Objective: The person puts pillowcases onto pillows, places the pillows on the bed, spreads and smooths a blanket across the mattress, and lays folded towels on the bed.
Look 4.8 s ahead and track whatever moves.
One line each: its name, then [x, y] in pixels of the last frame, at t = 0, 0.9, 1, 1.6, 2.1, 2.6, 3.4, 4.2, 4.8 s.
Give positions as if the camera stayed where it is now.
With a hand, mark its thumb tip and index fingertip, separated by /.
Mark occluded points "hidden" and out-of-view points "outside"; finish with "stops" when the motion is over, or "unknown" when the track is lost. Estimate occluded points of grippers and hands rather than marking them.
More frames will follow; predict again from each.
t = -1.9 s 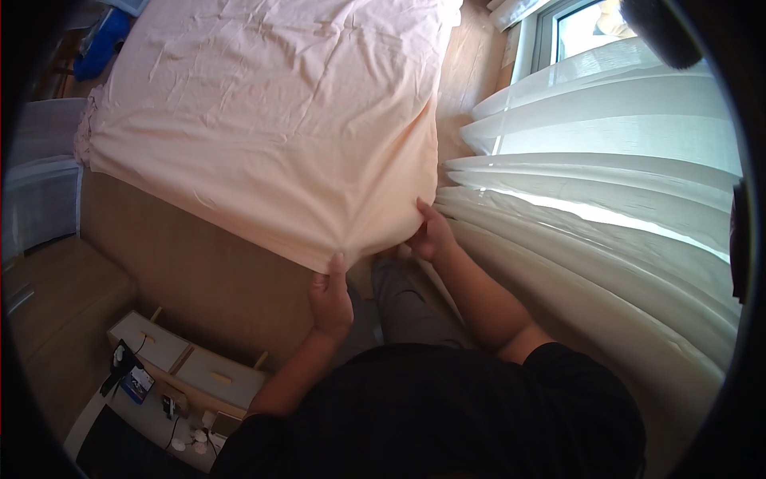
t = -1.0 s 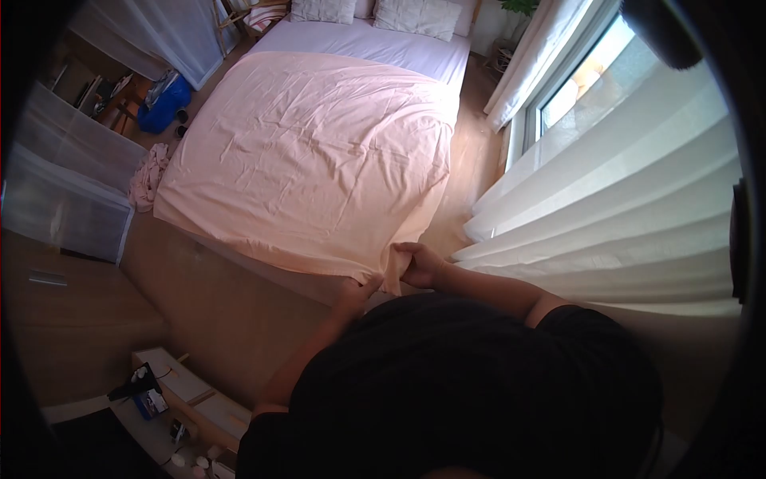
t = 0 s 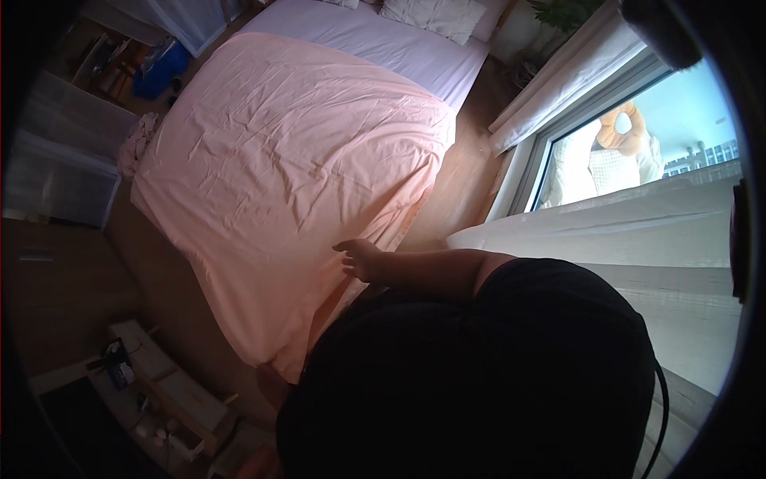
peach blanket sheet: [293, 174] [309, 166] [315, 161] [318, 137] [347, 101] [377, 87] [360, 112] [350, 112] [260, 169]
left hand: [286, 362]/[264, 360] [250, 384]/[266, 381] [241, 392]/[260, 389] [215, 391]/[189, 393] [256, 356]/[251, 376] [260, 225]/[239, 253] [284, 194]/[263, 227] [296, 258]/[284, 295] [264, 343]/[280, 368]
right hand: [336, 246]/[341, 247] [391, 220]/[393, 228] [391, 206]/[394, 218] [409, 135]/[406, 140] [455, 90]/[455, 89] [469, 92]/[468, 93] [458, 151]/[457, 156] [334, 270]/[307, 267] [299, 325]/[292, 320]

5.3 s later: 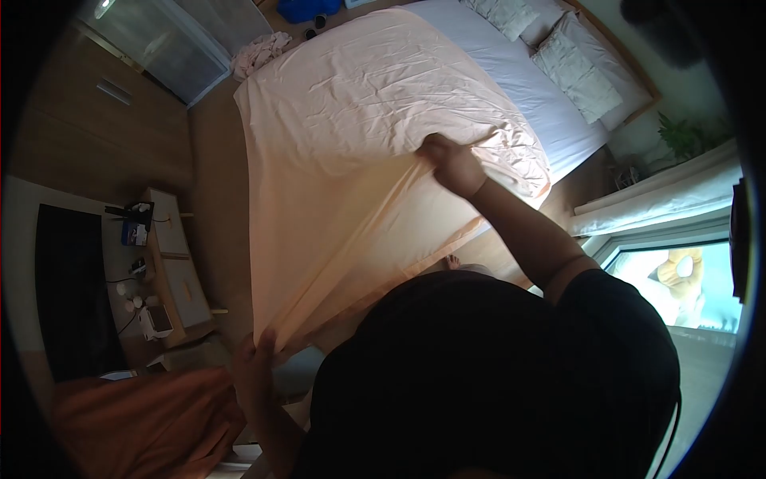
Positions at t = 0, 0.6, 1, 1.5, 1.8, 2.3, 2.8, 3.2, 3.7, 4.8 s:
peach blanket sheet: [365, 150] [429, 126] [479, 75] [498, 80] [519, 73] [403, 92] [374, 89] [339, 83] [370, 108] [416, 63]
left hand: [266, 331]/[273, 332] [182, 324]/[188, 318] [177, 325]/[184, 326] [177, 339]/[185, 330] [194, 358]/[199, 348] [330, 217]/[334, 218] [368, 188]/[372, 190] [384, 117]/[391, 118] [358, 179]/[356, 186] [404, 154]/[408, 173]
right hand: [437, 166]/[420, 155] [600, 67]/[594, 56] [630, 72]/[626, 66] [635, 96]/[627, 89] [658, 99]/[654, 92] [608, 86]/[603, 80] [522, 203]/[518, 200] [480, 191]/[479, 191] [486, 220]/[486, 220] [436, 160]/[424, 146]

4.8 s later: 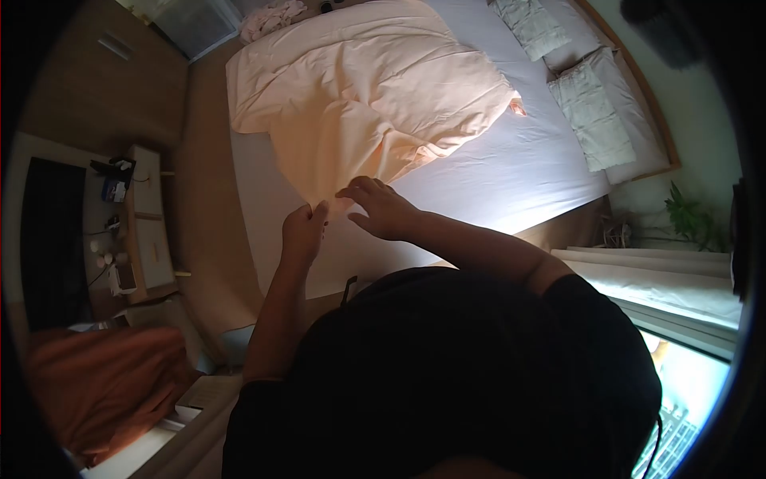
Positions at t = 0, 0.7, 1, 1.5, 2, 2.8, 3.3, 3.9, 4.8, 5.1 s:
peach blanket sheet: [365, 90] [384, 99] [380, 104] [364, 116] [359, 124] [368, 105] [382, 108] [440, 155] [423, 228] [430, 233]
left hand: [323, 203]/[325, 222] [316, 210]/[329, 221] [320, 231]/[331, 226] [351, 253]/[356, 234] [334, 237]/[351, 240] [257, 293]/[264, 285] [120, 352]/[126, 346] [131, 341]/[136, 340] [102, 371]/[106, 363] [99, 361]/[104, 349]
right hand: [356, 215]/[347, 196] [351, 213]/[350, 206] [355, 192]/[356, 189] [334, 186]/[340, 185] [345, 227]/[343, 224] [431, 96]/[417, 84] [580, 61]/[574, 46] [645, 176]/[639, 170] [672, 187]/[668, 178] [664, 202]/[663, 192]

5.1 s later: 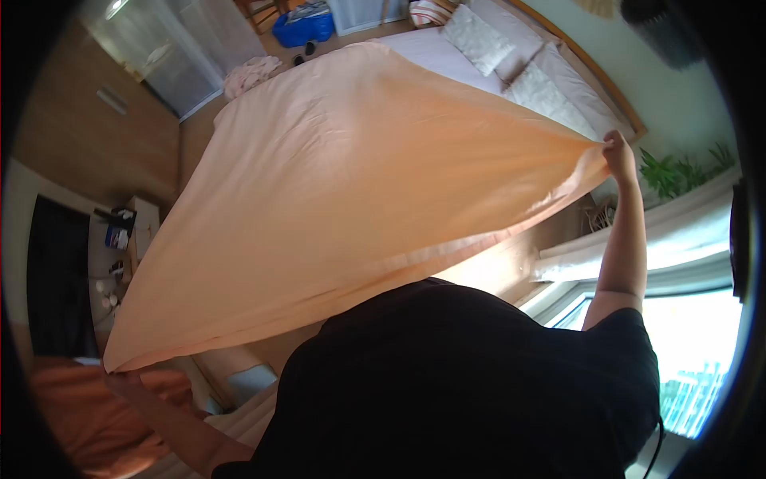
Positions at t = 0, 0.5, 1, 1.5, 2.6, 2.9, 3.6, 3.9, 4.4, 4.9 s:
peach blanket sheet: [341, 186] [373, 176] [343, 164] [299, 192] [326, 218] [337, 224] [346, 224] [358, 211] [393, 179] [356, 216]
left hand: [100, 359]/[106, 350] [105, 329]/[97, 326] [105, 358]/[110, 350] [112, 350]/[109, 339] [208, 385]/[212, 378] [225, 379]/[229, 373] [260, 375]/[258, 373] [296, 340]/[293, 328] [411, 262]/[410, 250] [457, 240]/[461, 232]
right hand: [611, 148]/[607, 139] [618, 158]/[616, 151] [630, 157]/[625, 146] [612, 138]/[616, 139] [575, 228]/[567, 221] [557, 236]/[549, 230] [539, 244]/[539, 242] [538, 250]/[536, 249] [545, 250]/[544, 252] [531, 239]/[531, 233]

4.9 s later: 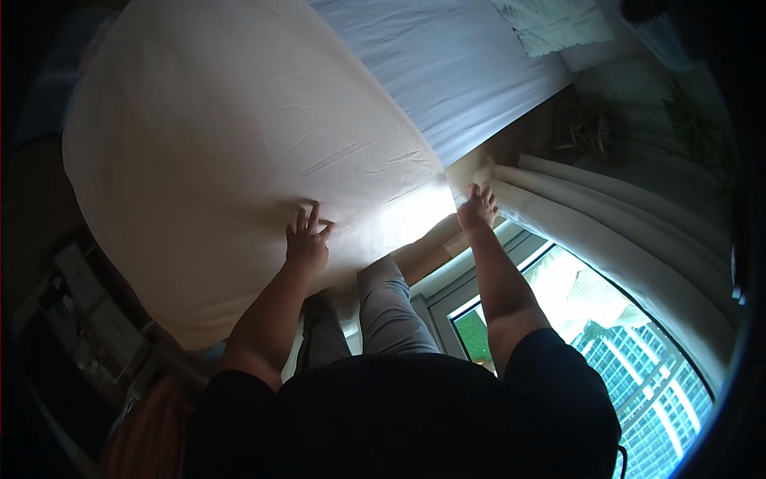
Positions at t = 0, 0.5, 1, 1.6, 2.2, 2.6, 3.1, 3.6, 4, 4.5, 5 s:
peach blanket sheet: [239, 156] [239, 156] [239, 156] [149, 265] [145, 288] [145, 286] [147, 310] [159, 287] [147, 272] [148, 270] [234, 107]
left hand: [322, 245]/[331, 224] [338, 247]/[343, 222] [267, 269]/[264, 250] [178, 338]/[172, 339] [174, 355]/[172, 351] [176, 355]/[176, 352] [173, 374]/[179, 370] [189, 359]/[187, 357] [177, 344]/[167, 342] [173, 348]/[179, 346] [169, 360]/[161, 358]
right hand: [465, 203]/[468, 188] [375, 136]/[377, 111] [298, 202]/[289, 175] [204, 331]/[193, 322] unknown

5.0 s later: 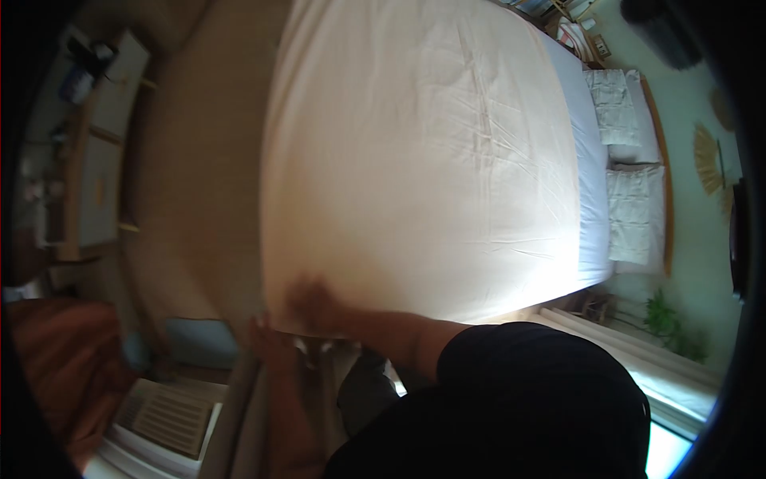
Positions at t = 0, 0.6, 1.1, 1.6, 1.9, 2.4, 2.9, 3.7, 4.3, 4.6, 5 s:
peach blanket sheet: [419, 162] [419, 162] [419, 162] [419, 162] [419, 162] [419, 162] [398, 18] outside [421, 151] stops
left hand: [283, 328]/[263, 316] [163, 372]/[161, 362] [104, 222]/[113, 217] [171, 82]/[175, 87] [209, 3]/[215, 10] outside outside outside outside outside outside
right hand: [311, 311]/[302, 293] [352, 162]/[364, 150] [344, 143]/[376, 130] [220, 107]/[229, 99] [320, 22]/[331, 24] outside outside outside outside outside outside

